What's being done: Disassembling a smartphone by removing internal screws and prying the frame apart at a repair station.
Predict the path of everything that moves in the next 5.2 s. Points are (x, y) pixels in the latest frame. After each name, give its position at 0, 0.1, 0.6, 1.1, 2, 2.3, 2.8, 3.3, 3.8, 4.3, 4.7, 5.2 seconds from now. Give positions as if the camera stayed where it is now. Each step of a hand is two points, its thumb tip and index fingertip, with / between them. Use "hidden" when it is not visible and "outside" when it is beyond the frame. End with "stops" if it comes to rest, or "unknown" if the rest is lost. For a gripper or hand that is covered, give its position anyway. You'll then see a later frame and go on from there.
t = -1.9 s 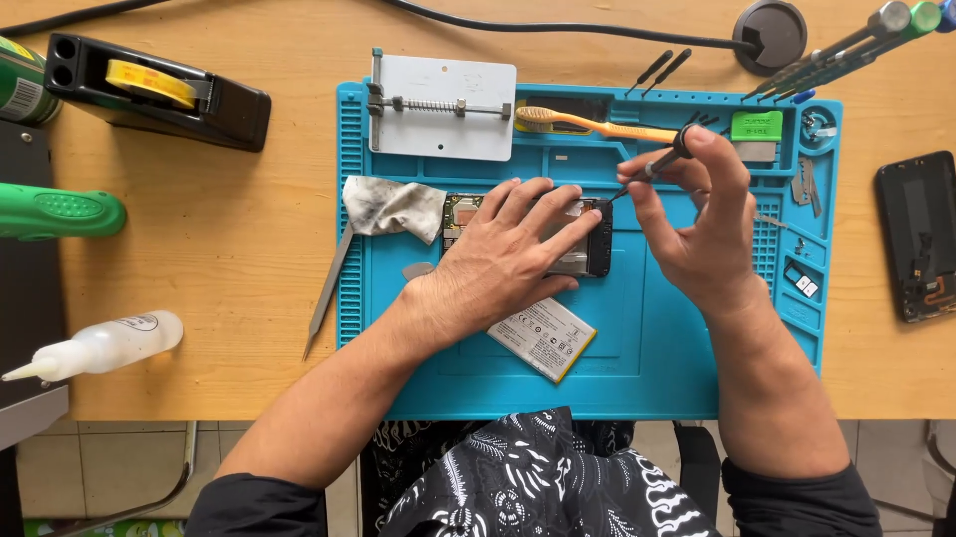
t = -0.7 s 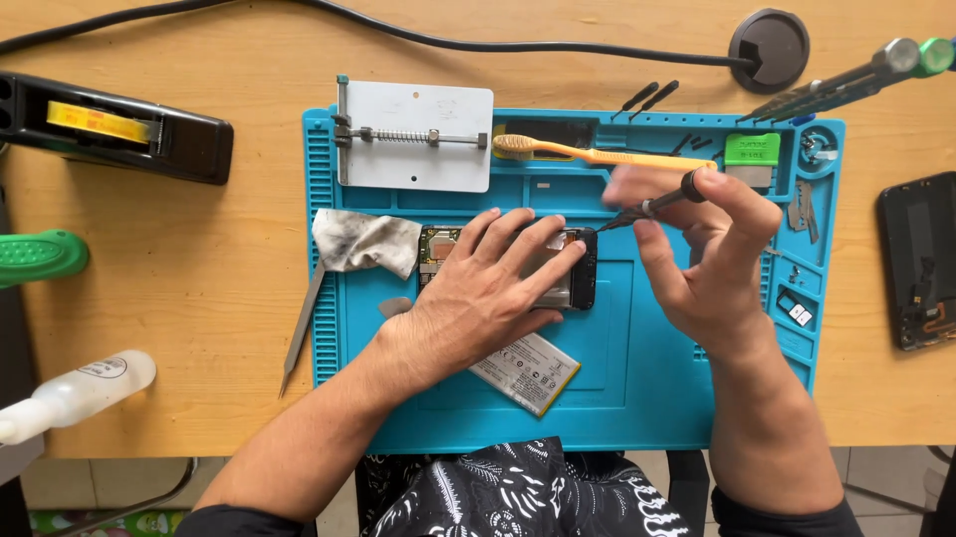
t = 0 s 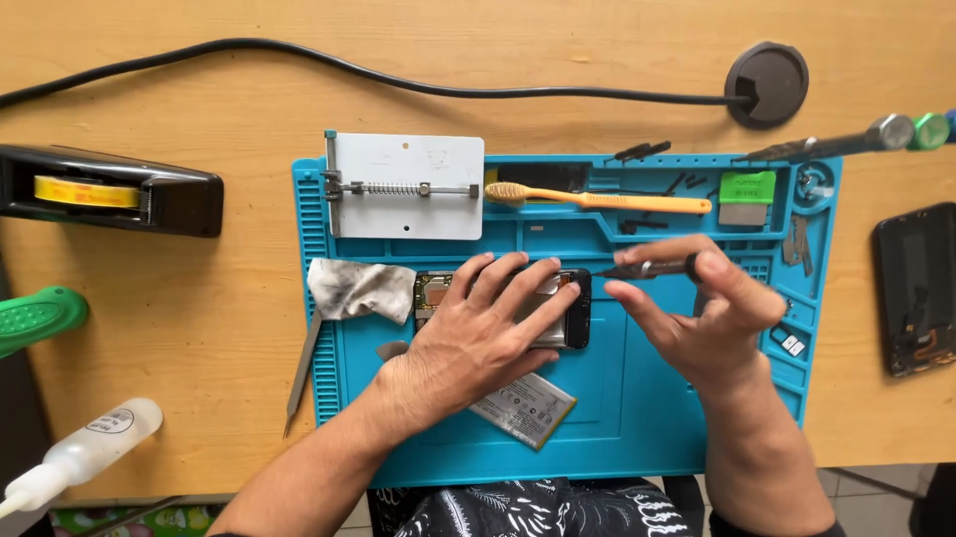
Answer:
black precision screwdriver: (651, 268) (649, 266) (644, 290) (636, 278) (786, 258) (910, 241) (838, 271) (759, 275) (718, 286) (764, 286) (710, 307) (810, 263)
left hand: (548, 355)/(573, 288) (549, 356)/(573, 288) (552, 355)/(577, 299) (553, 357)/(574, 305) (553, 357)/(576, 301) (587, 391)/(643, 362) (642, 420)/(689, 344) (637, 409)/(680, 335) (624, 396)/(645, 344) (624, 346)/(626, 326) (614, 310)/(600, 301) (650, 284)/(630, 278)
right hand: (609, 292)/(706, 272) (624, 276)/(700, 264) (608, 280)/(686, 300) (622, 282)/(676, 243) (755, 241)/(939, 275) (864, 226)/outside (798, 275)/(901, 215) (735, 291)/(774, 228) (696, 289)/(742, 226) (726, 276)/(846, 251) (680, 297)/(796, 294) (790, 237)/(926, 260)

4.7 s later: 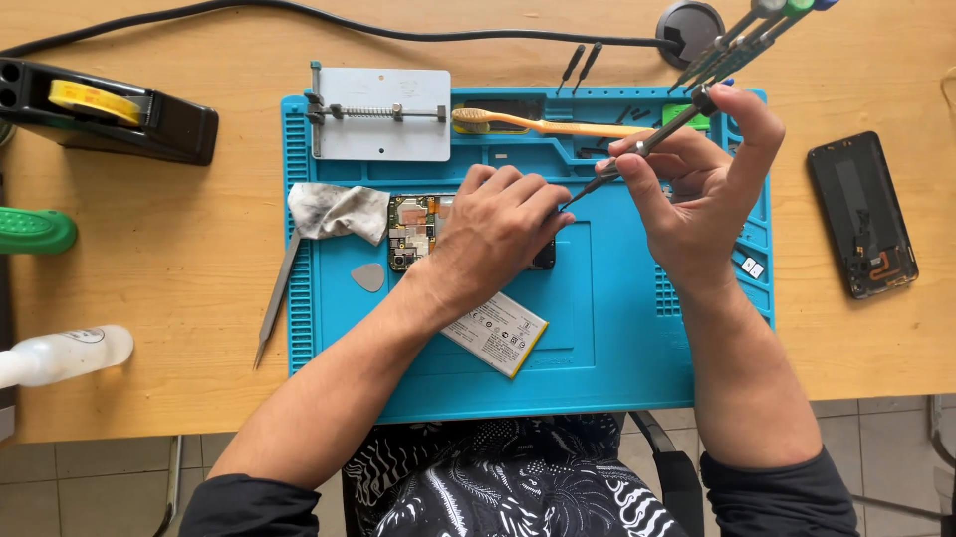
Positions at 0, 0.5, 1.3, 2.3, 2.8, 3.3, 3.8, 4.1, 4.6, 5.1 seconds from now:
black precision screwdriver: (642, 148) (725, 108) (714, 114) (665, 122) (600, 202) (585, 215) (582, 214) (582, 213) (580, 213) (597, 192)
left hand: (573, 213)/(559, 203) (609, 204)/(590, 200) (576, 199)/(570, 187) (499, 212)/(497, 210) (506, 223)/(506, 223) (507, 228)/(509, 226) (508, 232)/(510, 227) (508, 234)/(510, 231) (510, 228)/(508, 228) (510, 227)/(514, 218)
right hand: (619, 153)/(706, 105) (708, 97)/(808, 67) (686, 115)/(773, 73) (636, 145)/(727, 81) (574, 218)/(678, 173) (561, 230)/(660, 192) (565, 234)/(658, 195) (564, 230)/(655, 191) (559, 230)/(659, 184) (572, 206)/(689, 153)

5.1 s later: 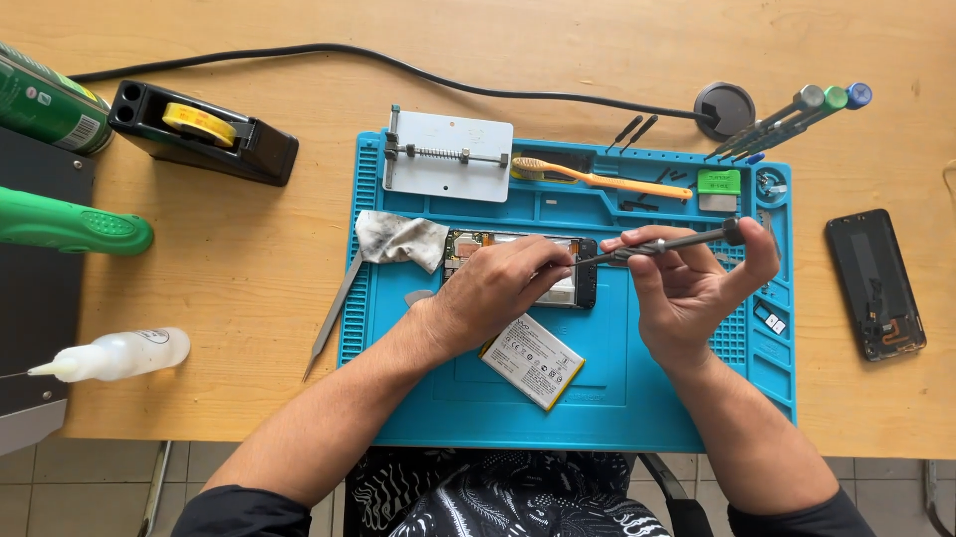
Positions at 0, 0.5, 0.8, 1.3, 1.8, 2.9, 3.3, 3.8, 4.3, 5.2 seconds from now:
black precision screwdriver: (659, 246) (660, 254) (699, 247) (637, 220) (635, 228) (634, 249) (624, 256) (634, 253) (629, 279) (606, 279)
left hand: (566, 270)/(571, 261) (562, 264)/(560, 264) (577, 276)/(567, 229) (557, 255)/(555, 225) (556, 258)/(555, 231) (566, 266)/(544, 265) (560, 272)/(555, 262) (570, 283)/(561, 266) (567, 276)/(556, 245) (473, 171)/(458, 165)
right hand: (631, 256)/(749, 221) (638, 261)/(729, 245) (674, 246)/(778, 248) (617, 231)/(697, 194) (616, 239)/(693, 203) (619, 258)/(695, 234) (604, 268)/(694, 231) (612, 263)/(712, 229) (612, 289)/(667, 258) (601, 296)/(634, 264)

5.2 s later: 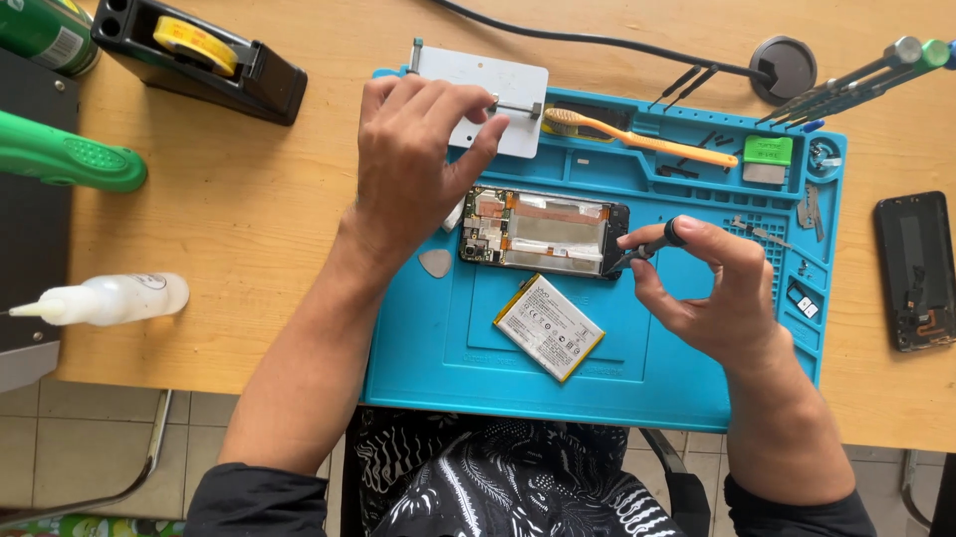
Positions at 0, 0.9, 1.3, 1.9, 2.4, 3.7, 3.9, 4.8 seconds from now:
black precision screwdriver: (644, 249) (663, 249) (663, 250) (677, 243) (673, 250) stops
stained white cloth: (453, 215) (418, 172) (392, 169) stops
left hand: (507, 117)/(490, 108) (409, 160)/(401, 153) (560, 281)/(592, 207) (568, 257)/(599, 189) (569, 266)/(591, 199) (573, 274)/(589, 209) stops
right hand: (634, 267)/(681, 233) (642, 252)/(678, 208) (638, 271)/(674, 214) (655, 253)/(695, 213) (657, 265)/(680, 225) (651, 284)/(672, 218) (644, 290)/(675, 206) (651, 279)/(675, 208)

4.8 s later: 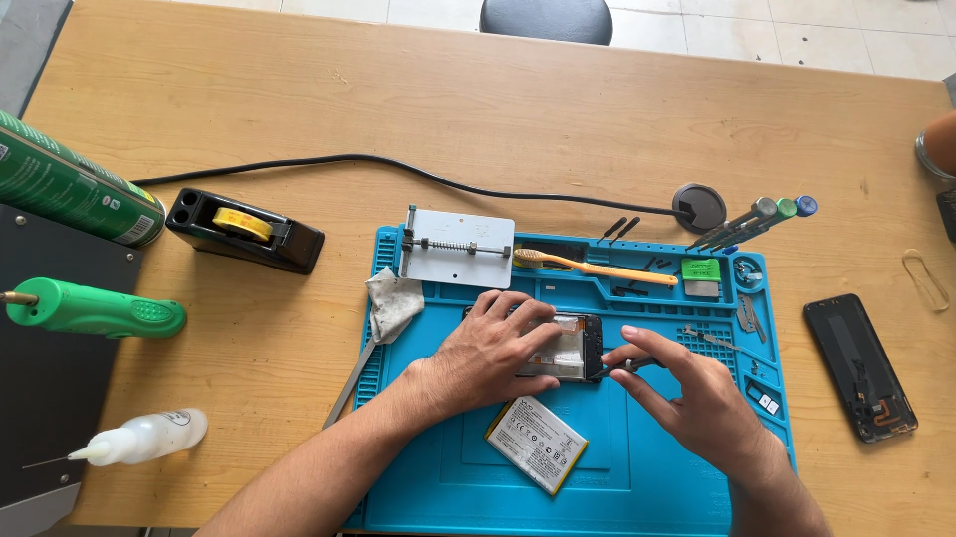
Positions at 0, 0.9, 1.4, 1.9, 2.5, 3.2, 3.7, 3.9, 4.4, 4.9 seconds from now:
right hand: (620, 388)/(627, 328) (621, 389)/(623, 337) (617, 388)/(634, 324) (619, 386)/(636, 327) (615, 389)/(640, 322) (619, 375)/(644, 316) (621, 376)/(644, 313) (621, 376)/(643, 315) (613, 382)/(637, 322) (625, 376)/(641, 315)

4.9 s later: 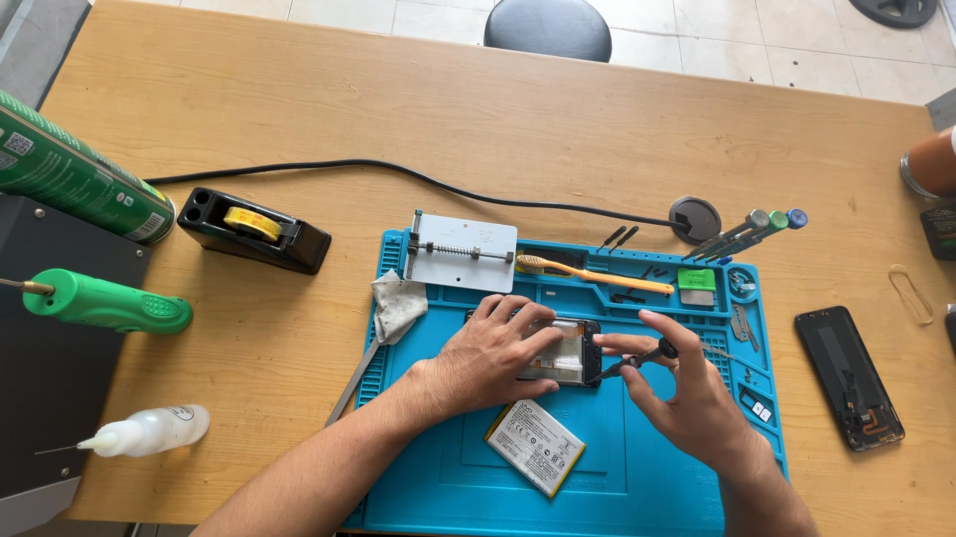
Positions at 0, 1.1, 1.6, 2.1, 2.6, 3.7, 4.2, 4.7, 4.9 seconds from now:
right hand: (624, 379)/(640, 320) (611, 396)/(630, 333) (616, 387)/(632, 334) (611, 388)/(633, 335) (608, 391)/(631, 335) (614, 381)/(632, 329) (612, 388)/(635, 331) (616, 385)/(647, 318) (614, 380)/(638, 316)

